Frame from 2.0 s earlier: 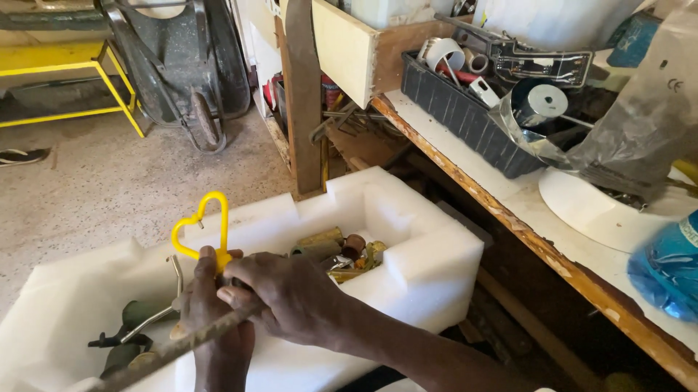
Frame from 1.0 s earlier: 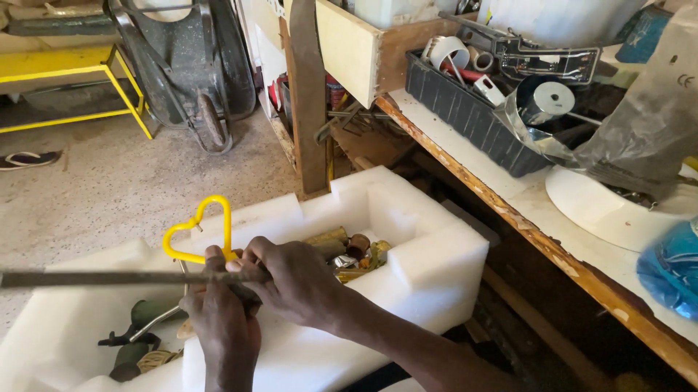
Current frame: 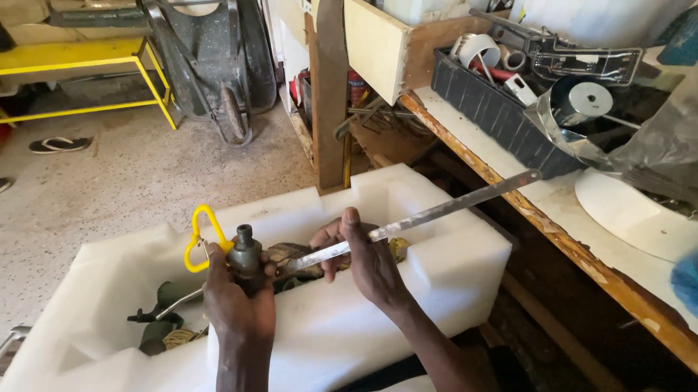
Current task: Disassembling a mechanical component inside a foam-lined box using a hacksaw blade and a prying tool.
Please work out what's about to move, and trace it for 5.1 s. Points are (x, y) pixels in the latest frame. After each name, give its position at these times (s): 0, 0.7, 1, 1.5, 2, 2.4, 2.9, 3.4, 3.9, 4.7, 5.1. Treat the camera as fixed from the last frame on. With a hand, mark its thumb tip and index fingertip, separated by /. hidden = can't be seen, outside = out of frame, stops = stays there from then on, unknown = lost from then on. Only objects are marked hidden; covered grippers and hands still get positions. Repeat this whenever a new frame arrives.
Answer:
hacksaw blade: (404, 225) (426, 274) (429, 278) (432, 274) (423, 280) (430, 291) (431, 314) (424, 322) (422, 319) (424, 320) (419, 342)
left hand: (211, 245)/(236, 239) (239, 244)/(237, 238) (239, 245)/(243, 236) (237, 245)/(239, 237) (242, 247)/(244, 235) (215, 244)/(251, 235) (224, 243)/(249, 236) (224, 242)/(251, 235) (225, 243)/(254, 235) (227, 245)/(243, 247) (213, 250)/(246, 244)
right hand: (352, 212)/(314, 249) (339, 248)/(318, 270) (344, 239)/(322, 256) (337, 246)/(319, 268) (336, 252)/(315, 272) (328, 269)/(312, 291) (321, 280)/(305, 296) (317, 284)/(304, 298) (317, 279)/(301, 292) (327, 270)/(309, 284) (311, 301)/(299, 307)

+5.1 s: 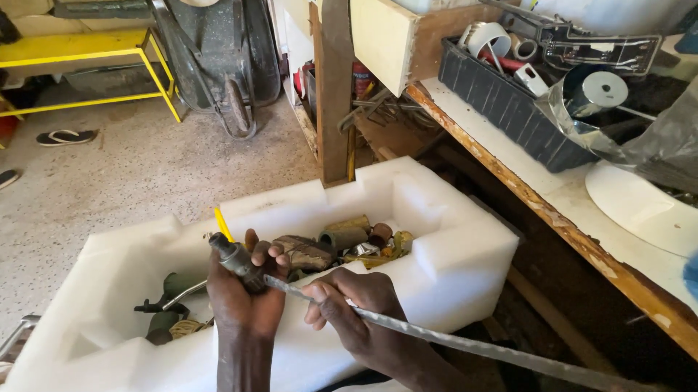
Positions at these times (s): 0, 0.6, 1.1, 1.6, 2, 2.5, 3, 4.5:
grey fitting with yellow heart-shaped loop: (232, 253) (246, 245) (244, 244) (243, 243) (242, 246) (241, 252) (240, 252) (228, 264)
hacksaw blade: (425, 334) (404, 339) (387, 340) (382, 342) (395, 333) (394, 336) (379, 339) (415, 318)
left hand: (218, 241)/(252, 235) (222, 232)/(260, 232) (228, 233)/(253, 234) (228, 231)/(255, 241) (228, 235)/(247, 239) (229, 245)/(251, 241) (233, 241)/(250, 243) (213, 249)/(233, 255)
right hand: (317, 291)/(305, 298) (321, 298)/(312, 309) (317, 300)/(308, 300) (314, 307)/(306, 304) (318, 291)/(302, 291) (324, 298)/(313, 305) (315, 310)/(310, 315) (323, 295)/(330, 299)

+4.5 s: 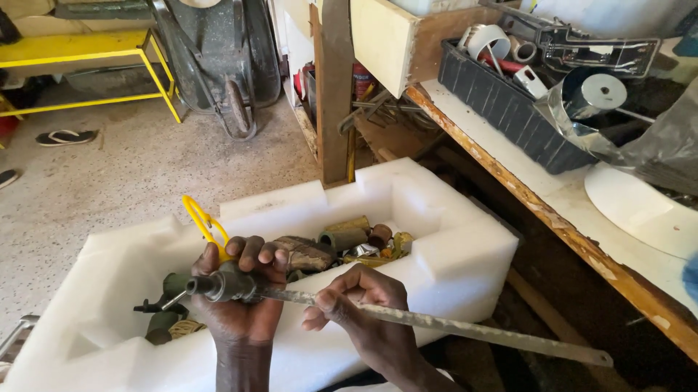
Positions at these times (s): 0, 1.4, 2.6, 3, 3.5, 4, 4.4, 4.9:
grey fitting with yellow heart-shaped loop: (226, 265) (240, 248) (241, 247) (236, 252) (235, 248) (239, 245) (233, 246) (221, 251)
hacksaw blade: (412, 319) (420, 260) (281, 299) (274, 292) (269, 284) (262, 271) (259, 265) (228, 261)
left hand: (211, 250)/(230, 255) (223, 234)/(252, 234) (229, 248)/(252, 242) (211, 241)/(245, 244) (197, 240)/(247, 240) (201, 237)/(253, 237) (197, 239)/(245, 235) (185, 249)/(229, 242)
right hand: (320, 296)/(328, 300) (326, 263)/(320, 300) (305, 331)/(325, 351) (297, 319)/(317, 337) (292, 314)/(317, 331) (284, 302)/(271, 284) (290, 291)/(297, 296) (263, 280)/(266, 268)

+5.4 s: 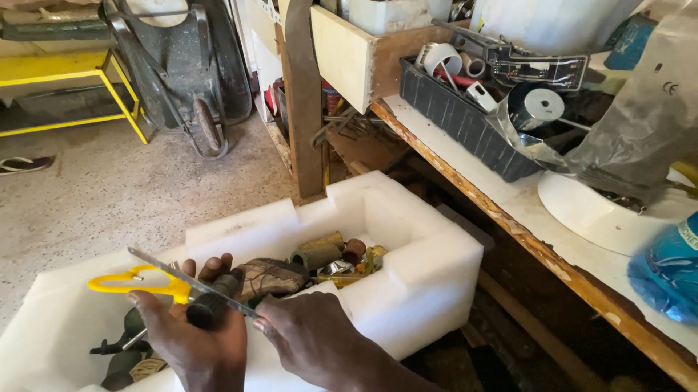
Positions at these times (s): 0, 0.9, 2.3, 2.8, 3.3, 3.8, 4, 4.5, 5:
grey fitting with yellow heart-shaped loop: (181, 290) (199, 275) (198, 270) (204, 268) (196, 263) (204, 230) (206, 231) (193, 237) (194, 236)
hacksaw blade: (231, 303) (271, 269) (268, 247) (263, 250) (291, 225) (179, 284) (188, 292) (169, 276) (164, 268)
left hand: (132, 297)/(191, 268) (185, 269)/(209, 267) (210, 269)/(213, 257) (219, 267)/(201, 264) (185, 271)/(203, 266) (193, 229)/(214, 260) (197, 227)/(202, 260) (186, 232)/(188, 257) (184, 235)/(193, 261)
right hand: (260, 323)/(270, 326) (305, 277)/(290, 267) (310, 248)/(291, 237) (304, 245)/(286, 235) (310, 238)/(306, 236) (213, 265)/(215, 230) (208, 255)/(212, 242) (196, 254)/(198, 238) (201, 252)/(220, 255)

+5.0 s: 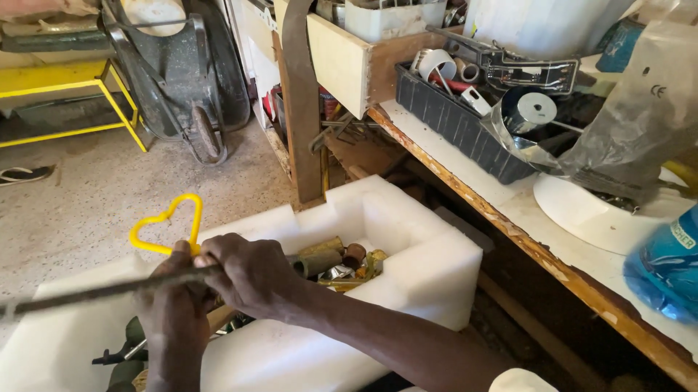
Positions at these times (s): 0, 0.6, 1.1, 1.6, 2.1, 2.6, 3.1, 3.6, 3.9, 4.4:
grey fitting with yellow heart-shaped loop: (193, 247) (203, 246) (195, 246) (188, 253) (195, 256) (193, 256) (202, 259) (197, 259) (194, 259) (199, 256)
hacksaw blade: (164, 280) (171, 285) (179, 262) (187, 245) (200, 231) (183, 251) (182, 293) (180, 288) (195, 243) (176, 267)
left hand: (183, 246)/(193, 271) (192, 249)/(198, 267) (190, 247)/(204, 274) (199, 249)/(199, 258) (205, 253)/(196, 259) (204, 252)/(208, 269) (194, 253)/(205, 272) (187, 257)/(201, 266) (206, 255)/(204, 261) (197, 255)/(211, 276)
right hand: (200, 263)/(219, 265) (203, 264)/(215, 263) (209, 258)/(223, 262) (216, 252)/(228, 264) (222, 247)/(233, 263) (218, 258)/(224, 264) (207, 268)/(224, 270) (205, 270)/(222, 270) (221, 252)/(235, 267) (215, 265)/(225, 268)

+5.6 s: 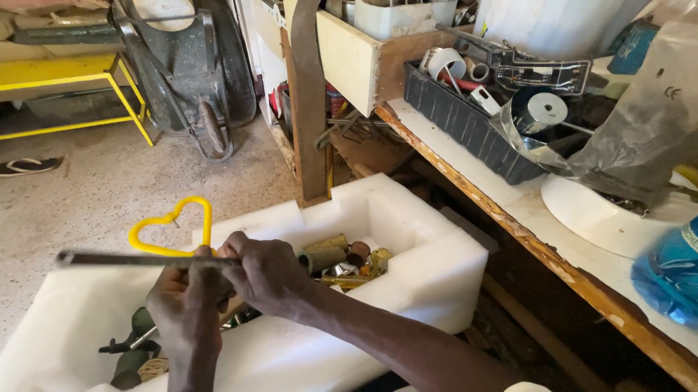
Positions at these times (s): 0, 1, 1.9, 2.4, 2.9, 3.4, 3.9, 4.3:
hacksaw blade: (185, 261) (183, 285) (198, 241) (193, 252) (183, 272) (189, 282) (188, 281) (185, 272)
right hand: (218, 258)/(232, 265) (211, 267)/(228, 268) (232, 250)/(240, 260) (221, 255)/(237, 263) (215, 260)/(230, 267) stops

